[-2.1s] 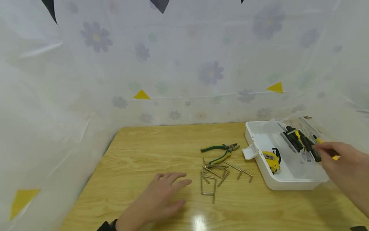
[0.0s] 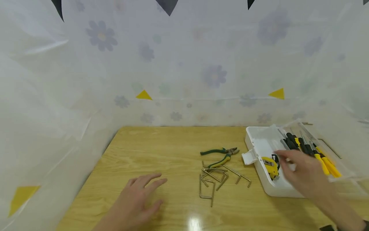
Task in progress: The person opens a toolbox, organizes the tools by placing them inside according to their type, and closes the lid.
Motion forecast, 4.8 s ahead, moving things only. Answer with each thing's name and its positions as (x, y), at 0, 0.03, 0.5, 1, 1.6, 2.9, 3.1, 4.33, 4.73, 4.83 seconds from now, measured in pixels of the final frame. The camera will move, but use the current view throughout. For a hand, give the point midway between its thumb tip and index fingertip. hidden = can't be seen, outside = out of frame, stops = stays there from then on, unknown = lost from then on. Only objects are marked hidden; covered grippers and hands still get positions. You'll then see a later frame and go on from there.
brass hex key: (238, 174) (238, 174) (237, 174) (235, 173) (235, 205) (231, 204) (231, 200) (334, 136) (320, 132) (316, 129)
left hand: (166, 191) (166, 190) (163, 189) (166, 189) (167, 191) (166, 192) (166, 191) (202, 210) stops
right hand: (280, 157) (270, 162) (241, 194) (240, 188) (234, 215) (244, 215) (244, 210) (346, 145) (335, 141) (332, 140)

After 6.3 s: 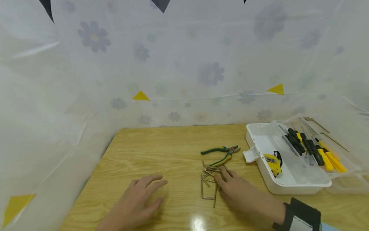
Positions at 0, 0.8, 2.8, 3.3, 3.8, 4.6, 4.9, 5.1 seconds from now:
brass hex key: hidden (223, 179) (327, 135) (335, 144) (343, 151) (347, 153) stops

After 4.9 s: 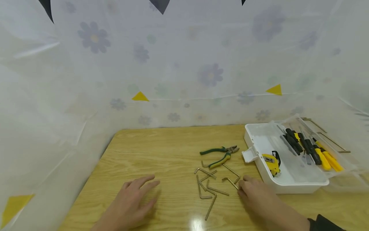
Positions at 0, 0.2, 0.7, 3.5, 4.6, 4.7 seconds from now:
brass hex key: (231, 182) (233, 185) (231, 191) (318, 129) stops
left hand: (159, 191) (159, 191) (160, 192) (181, 200) (154, 193) (154, 194)
right hand: (241, 193) (245, 195) (241, 197) (329, 129) (235, 185) (234, 195)

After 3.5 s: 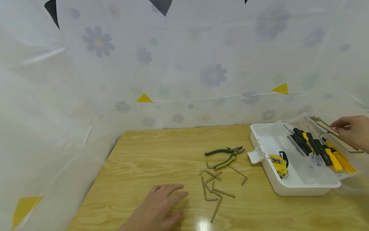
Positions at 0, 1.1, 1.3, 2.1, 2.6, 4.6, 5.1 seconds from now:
brass hex key: (239, 172) (236, 171) (233, 177) (237, 190) (239, 190) hidden hidden
left hand: (186, 202) (159, 195) (159, 196) (159, 197) (160, 197) (194, 203) (192, 203)
right hand: (339, 129) (242, 186) (240, 197) (248, 193) (250, 200) unknown

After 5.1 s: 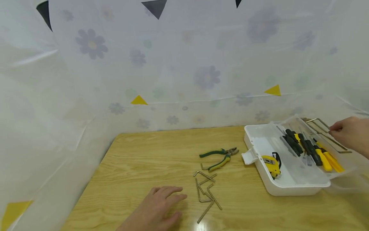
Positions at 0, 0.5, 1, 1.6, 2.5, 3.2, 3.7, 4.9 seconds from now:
brass hex key: (205, 169) (205, 169) (205, 169) (204, 173) (228, 193) (231, 189) (233, 189) (307, 142)
brass hex key: (204, 175) (204, 175) (204, 175) (200, 173) (229, 196) (230, 192) (231, 192) (236, 194)
brass hex key: (213, 198) (213, 198) (213, 198) (213, 199) (230, 210) stops
brass hex key: (206, 180) (206, 180) (206, 180) (202, 183) (202, 200) stops
left hand: (186, 204) (179, 201) (161, 190) (157, 191) (158, 192) (159, 193) (159, 194) (188, 205)

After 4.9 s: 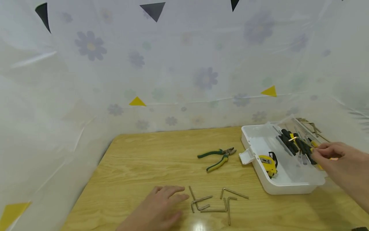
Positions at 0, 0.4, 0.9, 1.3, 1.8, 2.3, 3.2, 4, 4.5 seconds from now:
brass hex key: (302, 141) (329, 127) (315, 129) (314, 132) hidden hidden hidden hidden hidden
brass hex key: (234, 192) (234, 192) (234, 192) (234, 192) (234, 192) (234, 192) (231, 185) (232, 197) (240, 180)
left hand: (187, 205) (194, 208) (190, 208) (189, 207) (173, 199) (159, 193) (158, 195) (158, 195) (164, 195)
right hand: (318, 152) (342, 136) (326, 135) (323, 135) (304, 134) (248, 167) (243, 191) (248, 207) (253, 190)

